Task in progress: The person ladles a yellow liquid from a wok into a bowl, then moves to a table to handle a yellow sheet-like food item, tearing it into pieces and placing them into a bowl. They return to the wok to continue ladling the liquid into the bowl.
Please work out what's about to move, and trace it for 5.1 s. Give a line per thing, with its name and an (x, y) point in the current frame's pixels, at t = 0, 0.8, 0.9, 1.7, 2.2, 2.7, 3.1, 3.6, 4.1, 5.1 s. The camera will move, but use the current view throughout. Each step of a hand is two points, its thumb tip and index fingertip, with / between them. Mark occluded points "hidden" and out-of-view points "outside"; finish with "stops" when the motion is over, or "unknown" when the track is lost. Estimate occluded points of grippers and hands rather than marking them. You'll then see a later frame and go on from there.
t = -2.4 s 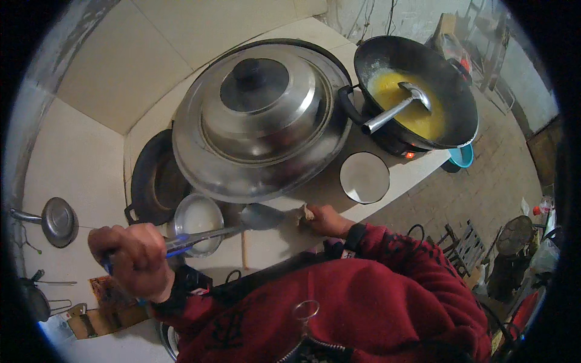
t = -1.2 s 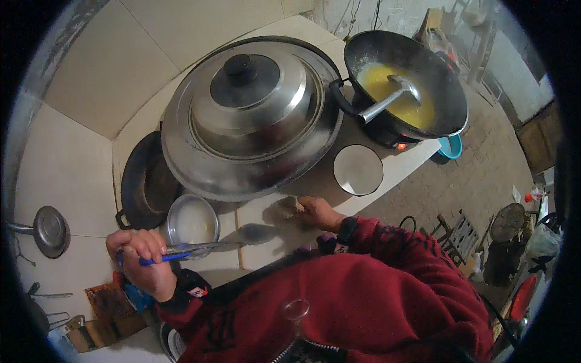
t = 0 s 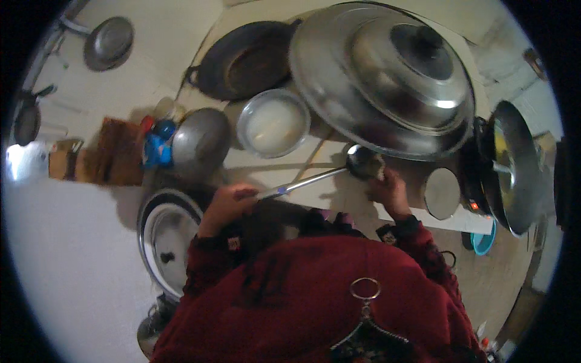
steel ladle with blue-trimmed handle: (316, 178) (326, 180) (324, 181) (331, 188) stops
beige dishcloth: (377, 169) (371, 165) (371, 165) (368, 162) (367, 176) (336, 186) (381, 175) hidden hidden hidden
plain wooden chopstick: (311, 159) (311, 159) (311, 159) (314, 156) (308, 164) (354, 182) (254, 148) hidden hidden hidden
left hand: (254, 201)/(255, 195) (285, 197)/(286, 191) (285, 195)/(286, 189) (303, 176)/(298, 172) (288, 183)/(284, 186) (320, 205)/(315, 207) (230, 183)/(234, 180) (33, 164)/(30, 152) unknown
right hand: (370, 183)/(375, 171) (373, 185)/(374, 167) (373, 185)/(374, 167) (372, 185)/(373, 167) (372, 173)/(369, 170) (341, 183)/(334, 178) (387, 171)/(380, 167) (363, 171)/(361, 169) (353, 160)/(353, 154) (332, 139)/(335, 132)

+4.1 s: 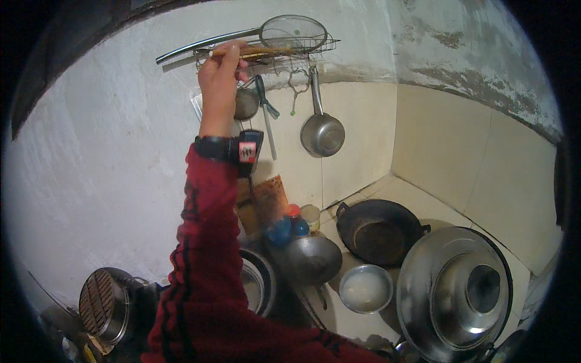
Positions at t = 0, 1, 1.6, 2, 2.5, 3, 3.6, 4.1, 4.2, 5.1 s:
beige dishcloth: hidden hidden (382, 348) (389, 349) hidden hidden hidden outside stops
plain wooden chopstick: (254, 53) (259, 33) (401, 162) (462, 296) outside hidden hidden hidden hidden hidden
wooden chopstick with white and green end: hidden hidden (444, 156) (482, 311) hidden hidden hidden hidden hidden hidden
left hand: (233, 47)/(243, 45) (242, 27)/(249, 26) (372, 127)/(386, 121) (457, 271)/(468, 268) outside unknown
right hand: (392, 340)/(394, 337) (390, 320)/(395, 317) (383, 353)/(396, 343) outside/(399, 357) unknown

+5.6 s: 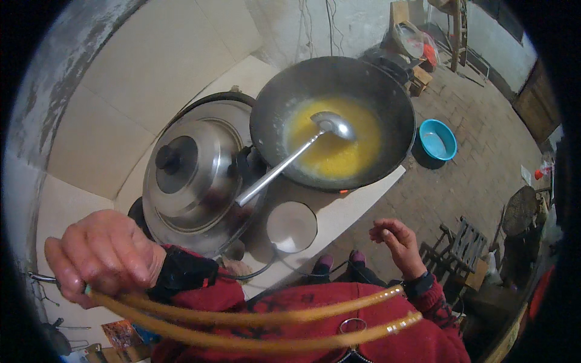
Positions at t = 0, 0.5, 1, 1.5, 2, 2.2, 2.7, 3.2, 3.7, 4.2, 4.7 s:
plain wooden chopstick: (259, 318) (132, 351) (204, 231) (210, 203) (220, 204) (222, 202) (222, 200) (222, 199) (219, 190) (253, 216) (312, 224)
wooden chopstick with white and green end: (254, 344) (106, 354) (206, 218) (210, 187) (220, 190) (222, 187) (222, 183) (221, 183) (219, 176) (254, 205) (313, 217)
left hand: (72, 298)/(77, 281) (62, 322)/(74, 321) (88, 251)/(103, 232) (124, 217)/(141, 197) (145, 207)/(161, 191) (147, 204)/(163, 188) (148, 202)/(165, 185) (149, 200)/(167, 186) (151, 200)/(166, 182) (196, 221)/(210, 203) (274, 225)/(289, 214)
right hand: (384, 231)/(376, 225) (379, 237)/(372, 230) (382, 237)/(375, 229) (380, 236)/(373, 228) (379, 239)/(371, 231) (379, 239)/(371, 232) (379, 239)/(372, 231) (377, 239)/(370, 232) (372, 239)/(365, 233) (355, 235)/(349, 227) (363, 244)/(355, 232)

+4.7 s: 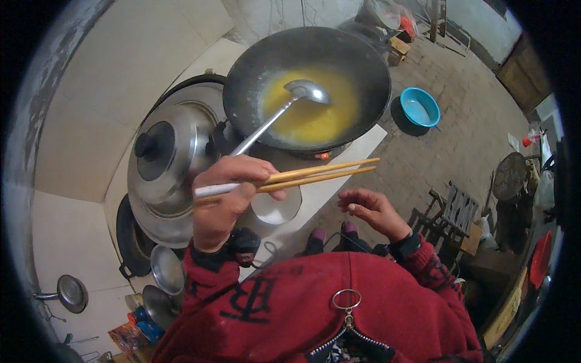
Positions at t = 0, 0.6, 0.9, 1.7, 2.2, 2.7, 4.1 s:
plain wooden chopstick: (289, 183) (391, 186) (405, 178) (344, 186) (334, 176) hidden (314, 162)
wooden chopstick with white and green end: (289, 175) (401, 179) (419, 173) (336, 188) (320, 182) hidden (310, 181)
long all-steel ladle: (272, 120) (272, 120) (272, 120) (272, 119) (256, 113) (263, 118) (262, 117)
left hand: (249, 188)/(264, 175) (380, 199)/(392, 183) (363, 206)/(380, 177) (246, 157)/(246, 137) (233, 150)/(234, 135) (240, 151)/(239, 135) (222, 141)/(226, 134)
right hand: (350, 208)/(341, 197) (406, 187)/(382, 172) (428, 170)/(408, 168) (351, 208)/(346, 205) (343, 195)/(339, 188) (325, 179)/(315, 172) (293, 207)/(290, 194)

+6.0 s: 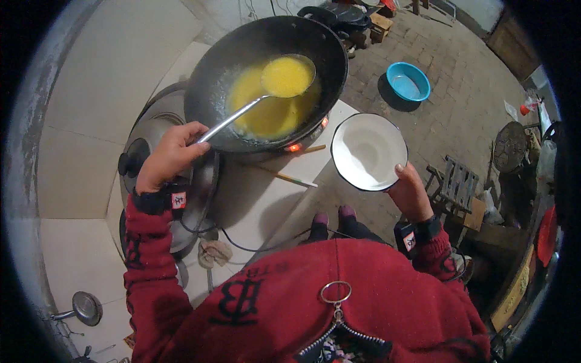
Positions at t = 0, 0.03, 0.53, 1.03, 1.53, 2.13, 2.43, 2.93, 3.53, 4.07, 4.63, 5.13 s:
long all-steel ladle: (243, 111) (242, 110) (240, 111) (290, 142) (290, 123) (222, 109) (210, 106) (220, 111) (269, 125) (277, 126) (222, 109) (238, 115)
white enamel bowl with dark rim: (369, 152) (369, 150) (365, 142) (374, 150) (372, 147) (366, 146) (364, 149) (364, 148) (363, 147) (361, 147) (366, 147) (385, 164)
left hand: (205, 147)/(208, 143) (204, 148)/(207, 143) (186, 162)/(192, 147) (222, 186)/(230, 161) (224, 181)/(229, 155) (198, 156)/(197, 139) (190, 139)/(189, 127) (196, 147)/(201, 135) (202, 187)/(210, 161) (217, 190)/(220, 164) (194, 155)/(196, 139) (207, 141)/(211, 128)
right hand: (399, 165)/(384, 149) (400, 163)/(384, 148) (398, 151)/(381, 135) (405, 154)/(387, 136) (405, 153)/(386, 137) (405, 155)/(387, 136) (405, 157)/(386, 139) (405, 158)/(385, 141) (396, 157)/(382, 137) (400, 156)/(381, 135) (404, 161)/(385, 140) (402, 182)/(396, 161)

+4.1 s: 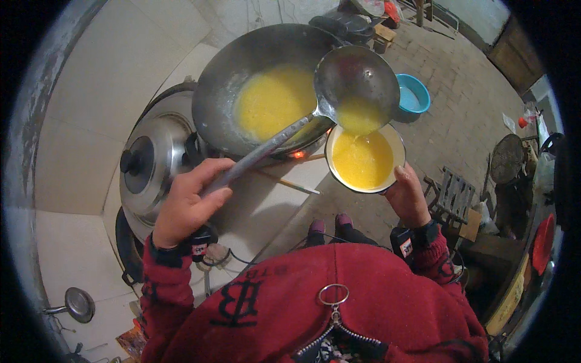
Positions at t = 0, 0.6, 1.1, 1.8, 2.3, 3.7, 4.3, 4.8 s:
long all-steel ladle: (286, 133) (232, 114) (245, 121) hidden hidden hidden hidden hidden
white enamel bowl with dark rim: (365, 156) (369, 156) (376, 175) (448, 195) (485, 228) (487, 330) (488, 334) (494, 331)
left hand: (226, 191)/(230, 167) (202, 157)/(204, 141) (214, 144)/(217, 132) (341, 107)/(346, 95) (461, 154)/(465, 152) (512, 274)/(511, 277) (518, 298)/(516, 298) (523, 292)/(521, 293)
right hand: (399, 166)/(382, 146) (403, 171)/(385, 150) (400, 190)/(394, 171) (458, 215)/(453, 197) (485, 252)/(484, 238) (481, 342)/(482, 336) (481, 345)/(482, 340) (489, 339)/(490, 336)

